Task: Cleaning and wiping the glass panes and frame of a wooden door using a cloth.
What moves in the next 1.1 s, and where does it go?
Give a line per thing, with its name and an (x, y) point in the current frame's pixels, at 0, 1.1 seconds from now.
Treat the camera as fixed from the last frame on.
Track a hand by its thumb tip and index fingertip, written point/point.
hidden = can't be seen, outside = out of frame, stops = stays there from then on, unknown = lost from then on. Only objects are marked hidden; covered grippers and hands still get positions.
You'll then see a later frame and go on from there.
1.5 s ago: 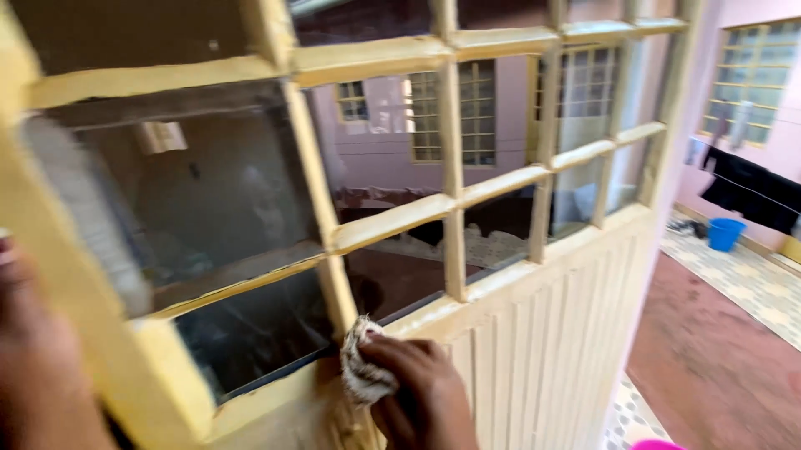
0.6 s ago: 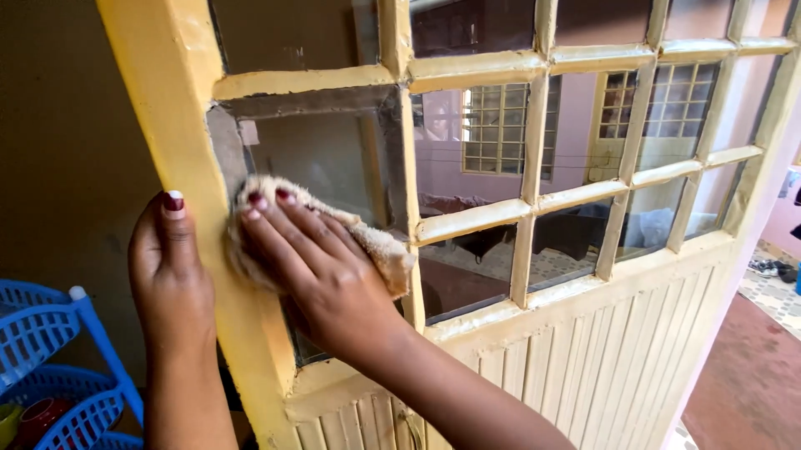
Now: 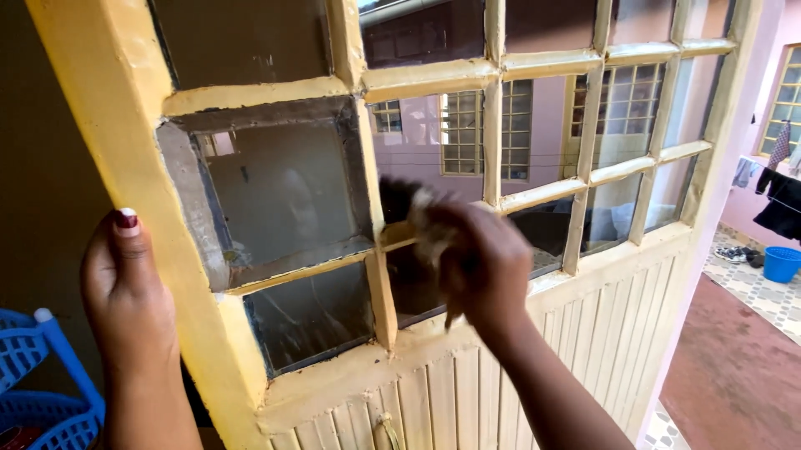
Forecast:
beige cleaning cloth: (432, 231) (463, 133)
left hand: (124, 220)/(156, 230) (134, 233)/(136, 217)
right hand: (447, 243)/(434, 203) (491, 167)/(488, 106)

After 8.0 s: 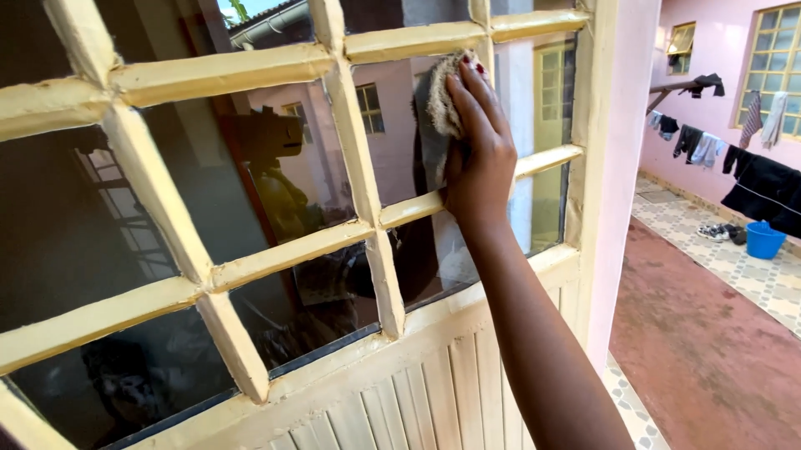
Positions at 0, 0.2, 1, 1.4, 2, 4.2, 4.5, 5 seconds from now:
beige cleaning cloth: (448, 98) (452, 101) (426, 225) (442, 161) (429, 170) (464, 218) (477, 176) (390, 212)
right hand: (470, 136)/(451, 76) (472, 142)/(455, 80) (394, 245)/(384, 204) (478, 197)/(449, 136) (379, 192)/(376, 132) (476, 200)/(479, 196) (488, 215)/(484, 164) (387, 241)/(386, 193)

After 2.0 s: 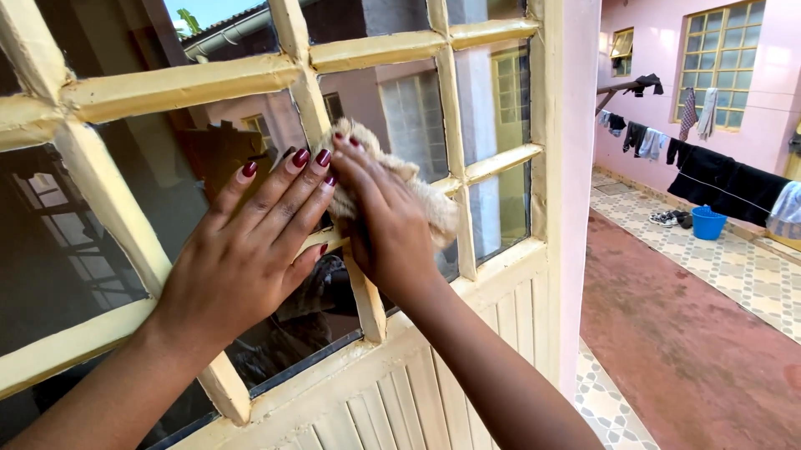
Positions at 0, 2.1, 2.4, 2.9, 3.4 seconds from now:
beige cleaning cloth: (394, 181) (433, 223) (441, 184) (361, 224) (439, 97)
left hand: (324, 252)/(323, 180) (320, 284)/(337, 218) (325, 261)/(337, 185) (325, 242)/(339, 174) (325, 247)/(334, 184)
right hand: (348, 205)/(341, 149) (442, 205)/(445, 202) (455, 219)/(447, 171) (360, 252)/(355, 206) (447, 112)/(461, 54)

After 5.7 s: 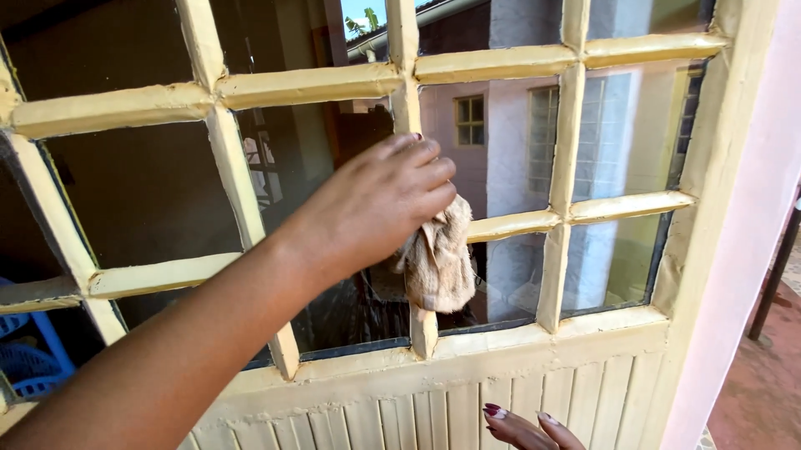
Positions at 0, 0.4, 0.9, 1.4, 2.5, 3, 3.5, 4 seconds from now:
beige cleaning cloth: (438, 256) (454, 282) (490, 348) (512, 174) (598, 90) (585, 190) (609, 116) (661, 150)
left hand: (413, 204)/(438, 195) (436, 240)/(458, 228) (481, 316)/(520, 290) (471, 200)/(457, 139) (473, 220)/(456, 164) (504, 219)/(489, 164) (566, 234)/(546, 172) (566, 238)/(554, 176)
right hand: (543, 416)/(498, 411) (541, 435)/(522, 406) (464, 358)/(552, 291) (528, 203)/(548, 147) (585, 125)/(591, 88) (600, 225)/(585, 195) (606, 127)/(602, 106) (632, 170)/(663, 136)

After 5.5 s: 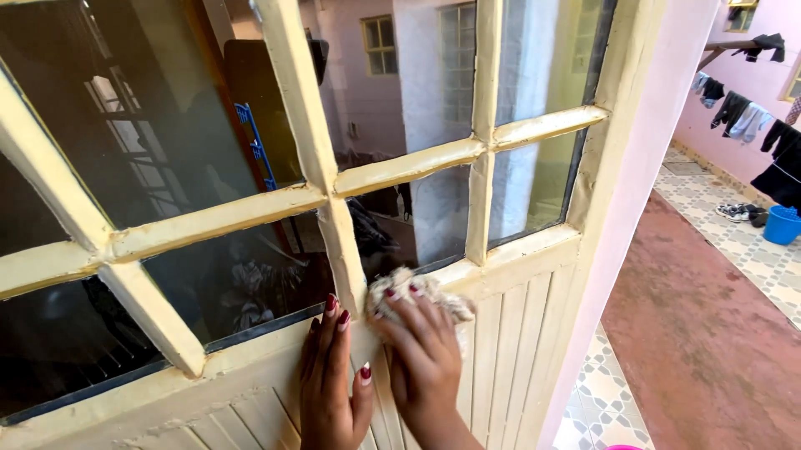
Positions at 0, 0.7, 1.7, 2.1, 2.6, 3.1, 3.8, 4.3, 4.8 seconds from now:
beige cleaning cloth: (419, 297) (413, 273) (293, 356) (204, 400) (188, 408) (129, 400) outside outside outside
left hand: (361, 366)/(340, 314) (313, 401)/(288, 349) outside/(166, 407) outside/(119, 435) outside outside outside outside outside
right hand: (392, 338)/(382, 317) (403, 295)/(413, 254) (281, 395)/(269, 372) outside/(188, 402) outside/(162, 429) (124, 448)/(106, 415) outside outside outside

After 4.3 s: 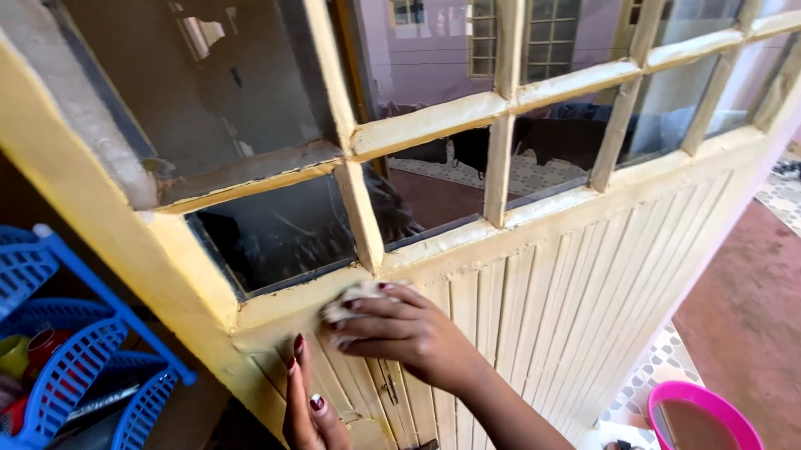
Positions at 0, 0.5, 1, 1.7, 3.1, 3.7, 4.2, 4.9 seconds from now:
beige cleaning cloth: (357, 310) (421, 340) (435, 365) (422, 355) (387, 391) (331, 362) (367, 403) (313, 387)
left hand: (315, 396)/(288, 358) (349, 393)/(336, 369) (400, 357)/(391, 355) (392, 362)/(393, 366) (322, 393)/(339, 392) (262, 412)/(291, 405) (235, 424)/(268, 415) (227, 429)/(263, 421)
right hand: (381, 347)/(347, 351) (422, 365)/(421, 344) (421, 397)/(426, 366) (420, 364)/(436, 341) (399, 417)/(374, 411) (319, 359)/(315, 340) (333, 436)/(301, 410) (265, 430)/(240, 408)

